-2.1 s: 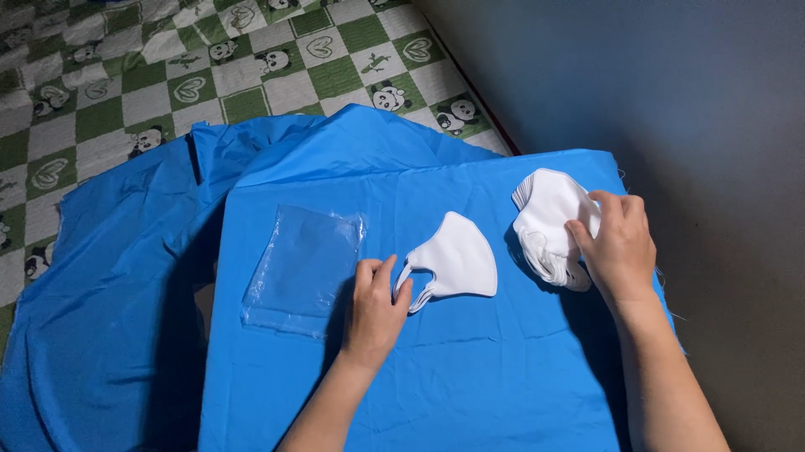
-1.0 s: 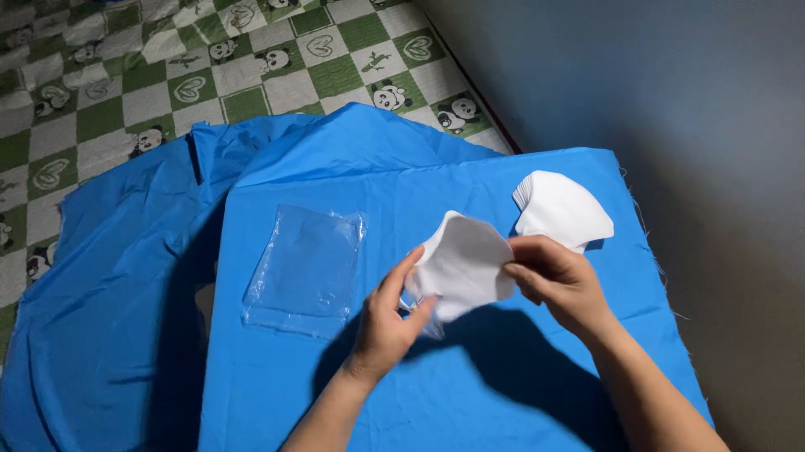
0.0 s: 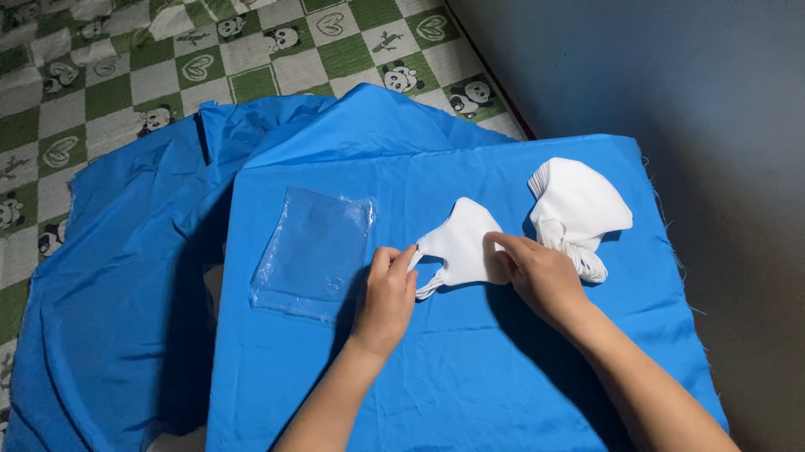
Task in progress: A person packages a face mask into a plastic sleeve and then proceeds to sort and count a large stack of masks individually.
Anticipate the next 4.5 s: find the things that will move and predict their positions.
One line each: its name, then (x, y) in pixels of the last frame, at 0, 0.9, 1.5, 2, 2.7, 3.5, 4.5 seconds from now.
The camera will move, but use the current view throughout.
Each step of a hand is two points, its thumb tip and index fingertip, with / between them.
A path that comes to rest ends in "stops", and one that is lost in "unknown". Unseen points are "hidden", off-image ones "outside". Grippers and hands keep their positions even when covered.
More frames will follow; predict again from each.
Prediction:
white face mask: (582, 200) (576, 201) (576, 198) (577, 199) (582, 196) (487, 237) (472, 243)
left hand: (414, 274)/(413, 250) (420, 267)/(405, 244) (419, 267)/(405, 243) (418, 267)/(403, 241) (417, 267)/(402, 236) (421, 269)/(416, 234) (413, 274)/(413, 251)
right hand: (505, 255)/(493, 234) (582, 216)/(616, 189) (582, 217)/(620, 180) (583, 217)/(614, 180) (625, 195)/(626, 198) (522, 247)/(519, 214) (506, 251)/(494, 233)

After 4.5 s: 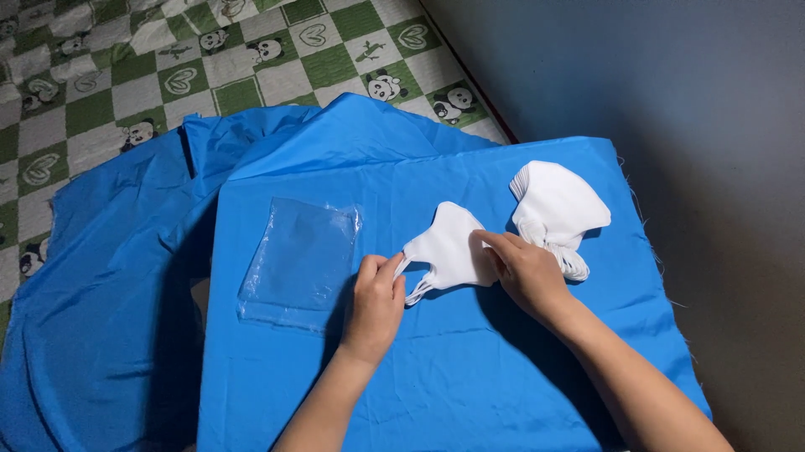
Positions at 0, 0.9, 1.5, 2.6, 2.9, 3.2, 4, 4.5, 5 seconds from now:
white face mask: (561, 201) (561, 201) (556, 200) (556, 200) (559, 200) (478, 259) (455, 247) stops
left hand: (401, 279)/(400, 256) (406, 273)/(398, 253) (407, 270)/(398, 246) (408, 271)/(397, 244) (410, 268)/(396, 242) (440, 310)/(418, 234) (401, 275)/(402, 251) (407, 275)/(402, 254) (413, 273)/(397, 249)
right hand: (492, 253)/(479, 235) (516, 233)/(508, 207) (571, 215)/(589, 213) (589, 204)/(592, 196) (606, 201)/(602, 197) (527, 255)/(521, 240) (493, 252)/(476, 224) (490, 251)/(476, 231) (528, 226)/(520, 203)

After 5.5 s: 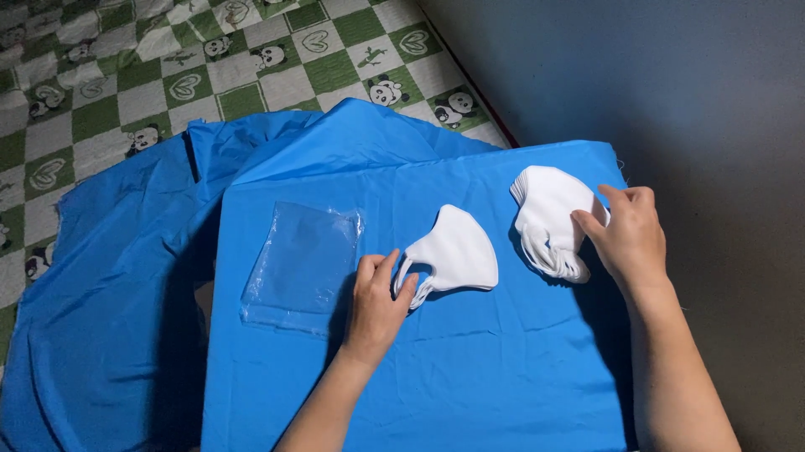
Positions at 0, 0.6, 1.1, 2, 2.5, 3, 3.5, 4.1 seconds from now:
white face mask: (560, 206) (557, 205) (552, 196) (460, 243) stops
right hand: (578, 215)/(603, 189) (576, 216)/(597, 194) (592, 209)/(598, 205) (499, 256)/(497, 215) (493, 261)/(483, 226) (499, 264)/(484, 234) (496, 262)/(481, 236) (579, 213)/(604, 181)

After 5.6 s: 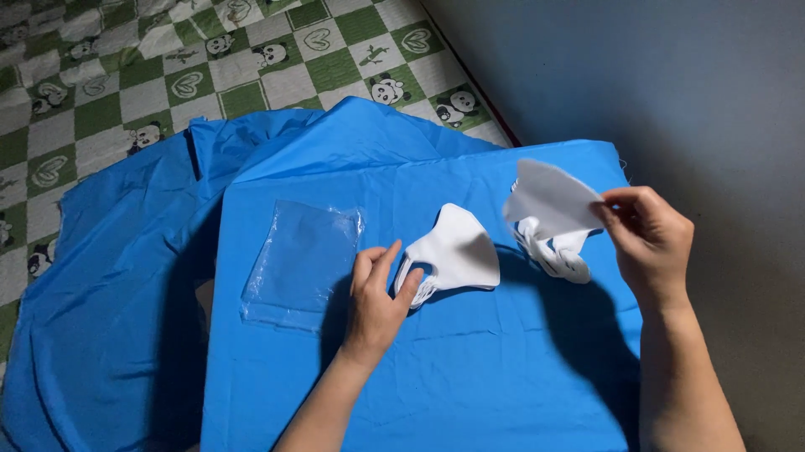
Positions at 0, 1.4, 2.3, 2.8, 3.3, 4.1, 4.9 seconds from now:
white face mask: (553, 198) (457, 247) stops
left hand: (417, 274)/(397, 240) (407, 277)/(407, 254) (405, 277)/(405, 252) (411, 280)/(404, 250) (413, 277)/(402, 250) stops
right hand: (596, 205)/(600, 203) (495, 257)/(485, 228) (498, 260)/(485, 234) (474, 283)/(485, 236) (500, 255)/(507, 215) (566, 219)/(596, 190) (570, 219)/(593, 185)

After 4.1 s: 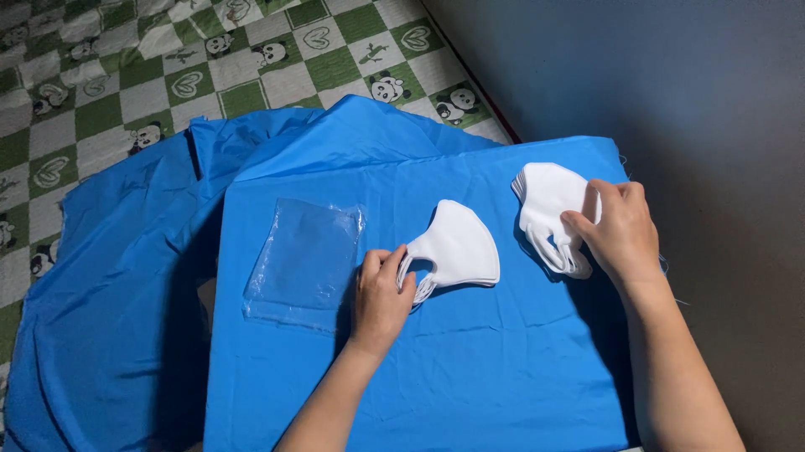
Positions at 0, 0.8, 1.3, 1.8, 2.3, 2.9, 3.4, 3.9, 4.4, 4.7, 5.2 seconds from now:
white face mask: (557, 201) (555, 200) (568, 191) (471, 246) (461, 236) stops
left hand: (409, 276)/(403, 249) (418, 274)/(399, 244) (415, 270)/(395, 240) (442, 298)/(418, 237) (408, 271)/(403, 240) (410, 272)/(403, 245) (412, 274)/(405, 250) (416, 271)/(399, 243) stops
right hand: (566, 216)/(596, 187) (570, 216)/(594, 181) (611, 191)/(609, 188) (517, 253)/(510, 233) (502, 250)/(492, 215) (501, 256)/(487, 231) (502, 256)/(487, 230) (576, 212)/(594, 176) (573, 216)/(590, 214) (572, 217)/(596, 184) (583, 211)/(592, 185)

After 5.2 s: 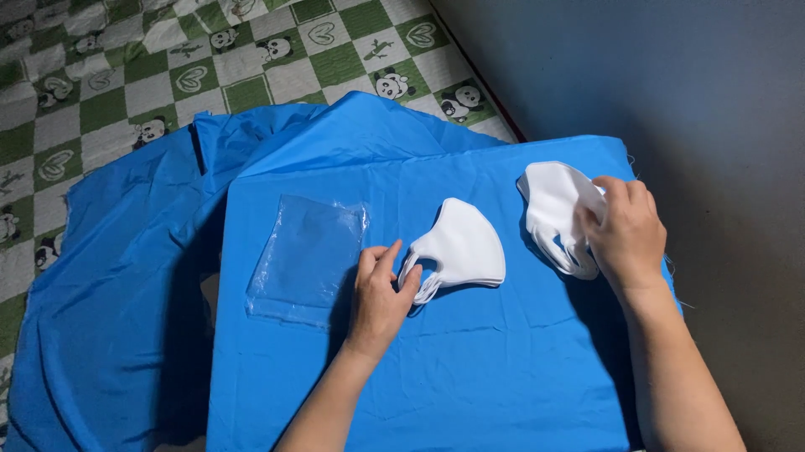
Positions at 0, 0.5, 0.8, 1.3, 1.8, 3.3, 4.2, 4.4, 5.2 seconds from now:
white face mask: (561, 201) (568, 193) (502, 252) (469, 235) stops
white face mask: hidden hidden (569, 201) (569, 201) (569, 201) (569, 201) (563, 200) (563, 199) (495, 259)
left hand: (417, 270)/(398, 239) (419, 270)/(400, 239) (446, 305)/(421, 234) (408, 269)/(404, 237) (408, 267)/(410, 243) (418, 269)/(404, 244) (416, 269)/(400, 239) (416, 269)/(399, 239) (457, 324)/(430, 238)
right hand: (589, 212)/(598, 186) (617, 193)/(615, 188) (564, 249)/(556, 236) (510, 247)/(504, 212) (500, 251)/(489, 225) (584, 211)/(603, 179) (582, 212)/(602, 186) (589, 210)/(602, 187) (544, 259)/(537, 249)

